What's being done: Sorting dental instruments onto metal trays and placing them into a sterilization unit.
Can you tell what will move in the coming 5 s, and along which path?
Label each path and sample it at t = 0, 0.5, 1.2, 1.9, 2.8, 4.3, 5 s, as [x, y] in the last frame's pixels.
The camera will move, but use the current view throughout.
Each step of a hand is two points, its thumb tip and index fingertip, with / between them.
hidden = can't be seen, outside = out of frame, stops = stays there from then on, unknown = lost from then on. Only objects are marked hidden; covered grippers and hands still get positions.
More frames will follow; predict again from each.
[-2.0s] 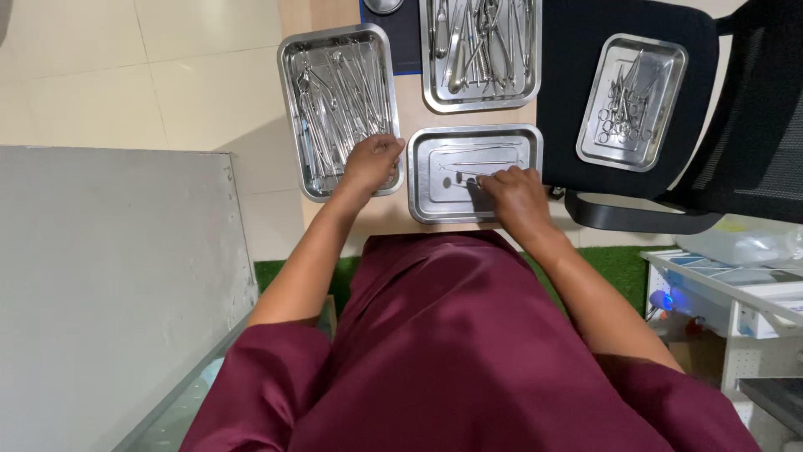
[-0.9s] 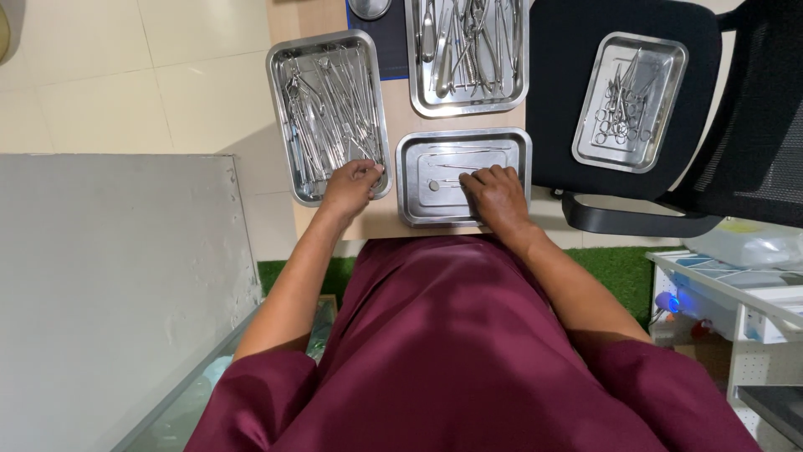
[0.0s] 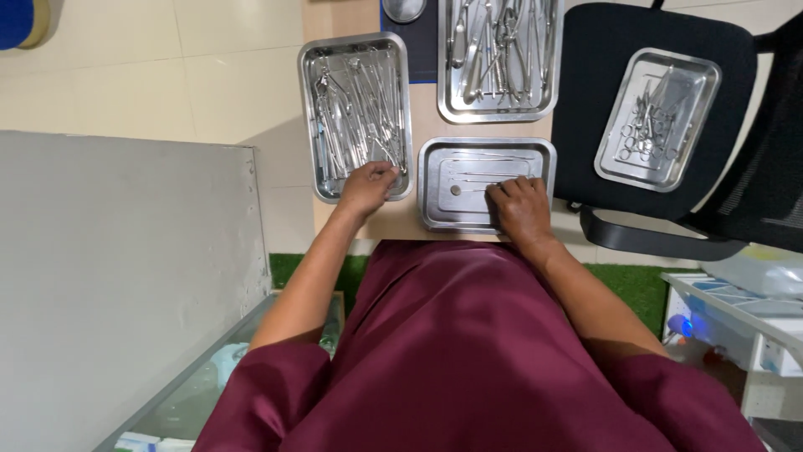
shallow steel tray: [487, 186] [487, 186] [487, 186] [487, 186] [501, 186] [639, 410] outside
dental mirror: [489, 192] [489, 192] [494, 193] [494, 193] [494, 193] [608, 371] outside
left hand: [397, 171]/[392, 169] [392, 169]/[387, 168] [320, 141]/[313, 134] [319, 146]/[310, 131] [440, 207]/[420, 196] [538, 312]/[529, 315] outside
right hand: [497, 198]/[490, 191] [493, 201]/[489, 193] [520, 178]/[523, 173] [571, 179]/[575, 179] [547, 191]/[560, 191] [680, 439]/[695, 435] outside

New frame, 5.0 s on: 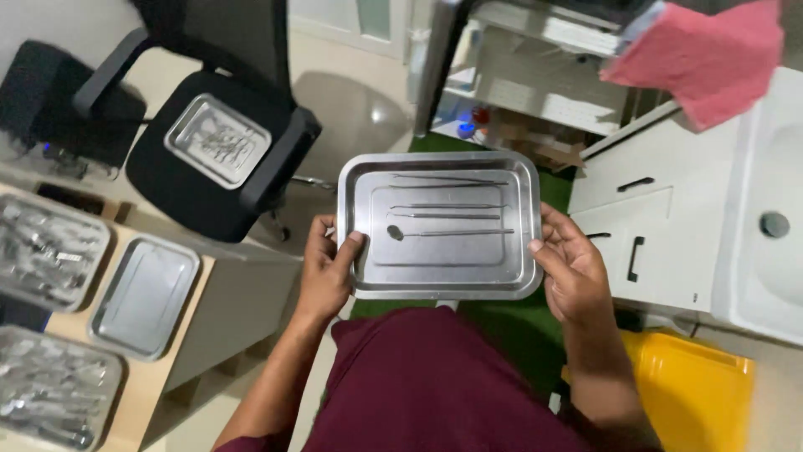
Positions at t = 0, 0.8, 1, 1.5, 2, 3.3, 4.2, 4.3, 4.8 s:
shallow steel tray: [439, 226] [621, 3] outside outside outside outside outside outside hidden
dental mirror: [449, 232] [615, 23] outside outside outside outside outside outside hidden
left hand: [359, 236]/[352, 232] [538, 2]/outside outside outside outside outside outside [560, 18]/outside [501, 208]/[502, 170]
right hand: [533, 243]/[534, 207] [676, 57]/[693, 23] [655, 9]/outside outside outside outside outside [574, 34]/[578, 14] [523, 167]/[502, 142]

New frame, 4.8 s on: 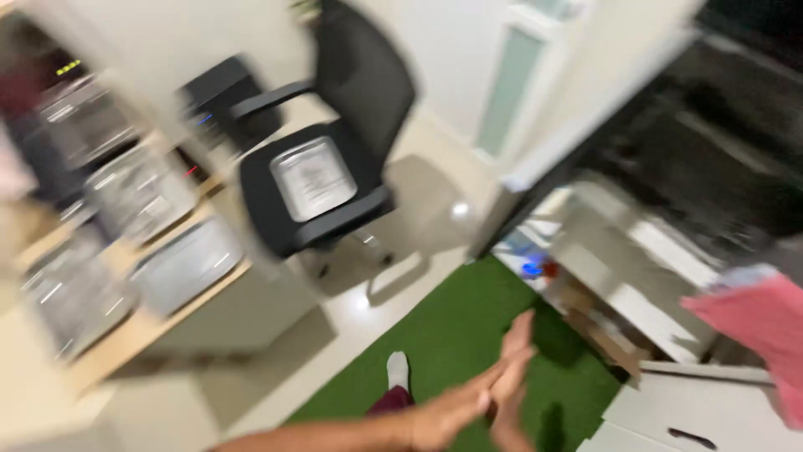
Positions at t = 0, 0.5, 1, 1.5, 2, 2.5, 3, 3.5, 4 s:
steel dental tweezers: hidden hidden hidden hidden hidden hidden hidden [38, 280] [62, 289]
left hand: [479, 389]/[505, 347] [240, 421]/[249, 395] [48, 412]/[62, 396] [50, 350]/[58, 342] [53, 300]/[60, 295] [55, 289]/[60, 289] [58, 271]/[51, 276] [38, 277]/[46, 281] [90, 295]/[90, 296]
right hand: [532, 354]/[529, 315] [290, 357]/[289, 357] [50, 413]/[58, 403] [23, 334]/[33, 332] [55, 279]/[64, 279] [47, 276]/[58, 276] [71, 280]/[83, 279] [36, 270]/[47, 266] [70, 288]/[75, 284]

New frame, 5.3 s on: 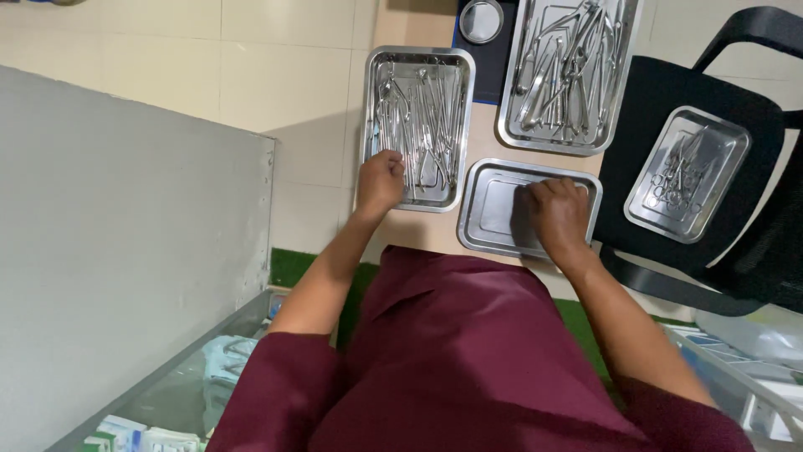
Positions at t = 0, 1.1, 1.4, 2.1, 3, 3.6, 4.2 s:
dental mirror: hidden hidden hidden hidden [431, 114] [453, 165] [491, 179]
left hand: [399, 161]/[398, 157] [429, 107]/[422, 106] [430, 108]/[419, 100] [434, 120]/[421, 123] [441, 123]/[429, 137] [465, 183]/[461, 184] [492, 186]/[495, 189]
right hand: [529, 199]/[530, 192] [508, 231]/[514, 225] [509, 233]/[515, 227] [499, 231]/[504, 223] [503, 236]/[509, 228] [469, 203]/[473, 186] [498, 198]/[506, 190]

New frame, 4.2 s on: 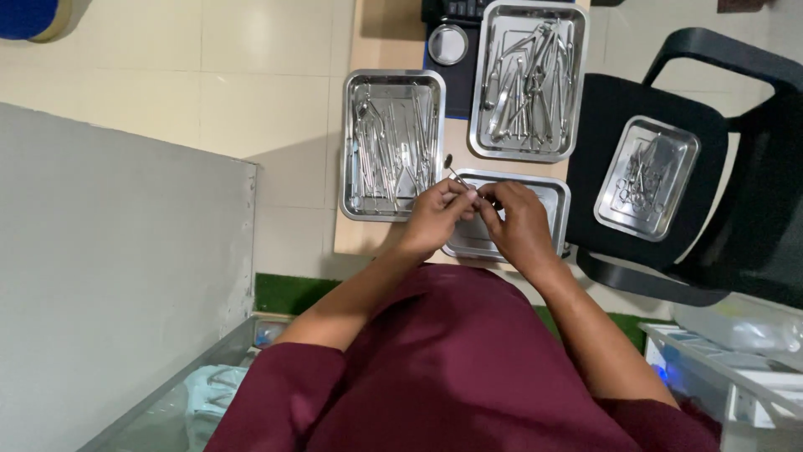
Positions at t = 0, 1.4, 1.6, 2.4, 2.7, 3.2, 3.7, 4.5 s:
dental mirror: [469, 186] [506, 202] stops
left hand: [471, 193]/[474, 196] [401, 214]/[394, 207] [389, 202]/[388, 197] [386, 163]/[379, 157] [383, 166]/[374, 153] [383, 167]/[375, 147] stops
right hand: [477, 203]/[483, 194] [511, 214]/[513, 210] [496, 225]/[496, 217] [448, 243]/[450, 238] [443, 250]/[449, 244] [445, 257]/[452, 249] [446, 250]/[448, 240] [431, 192]/[432, 180]

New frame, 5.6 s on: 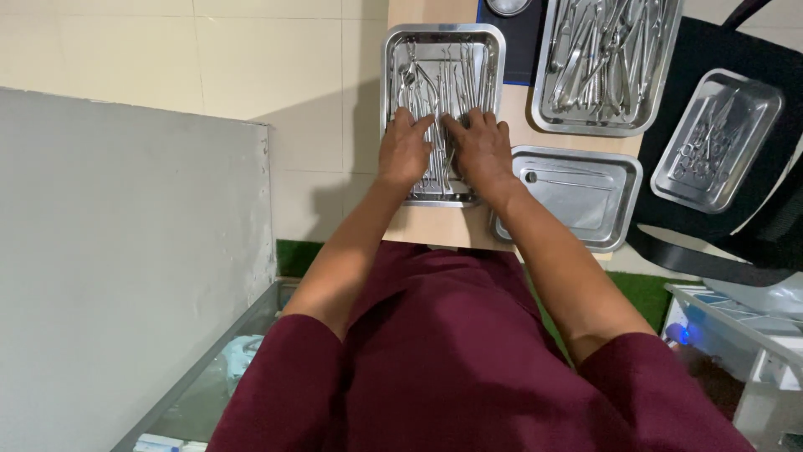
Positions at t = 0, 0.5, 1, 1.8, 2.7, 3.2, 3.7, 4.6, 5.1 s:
thin dental probe: hidden hidden hidden hidden [453, 99] [449, 99] [476, 108] [599, 158] [580, 202]
left hand: [429, 147]/[432, 117] [430, 149]/[426, 111] [421, 147]/[440, 122] [426, 149]/[439, 121] [410, 133]/[411, 108] [405, 135]/[406, 110] [465, 114]/[483, 124] [546, 186]/[549, 165] [463, 173]/[458, 164]
right hand: [462, 149]/[444, 118] [465, 153]/[442, 119] [462, 145]/[451, 114] [463, 129]/[459, 114] [452, 111]/[466, 111] [447, 114]/[466, 120] [485, 85]/[482, 97] [597, 162]/[600, 159] [577, 204]/[578, 200]

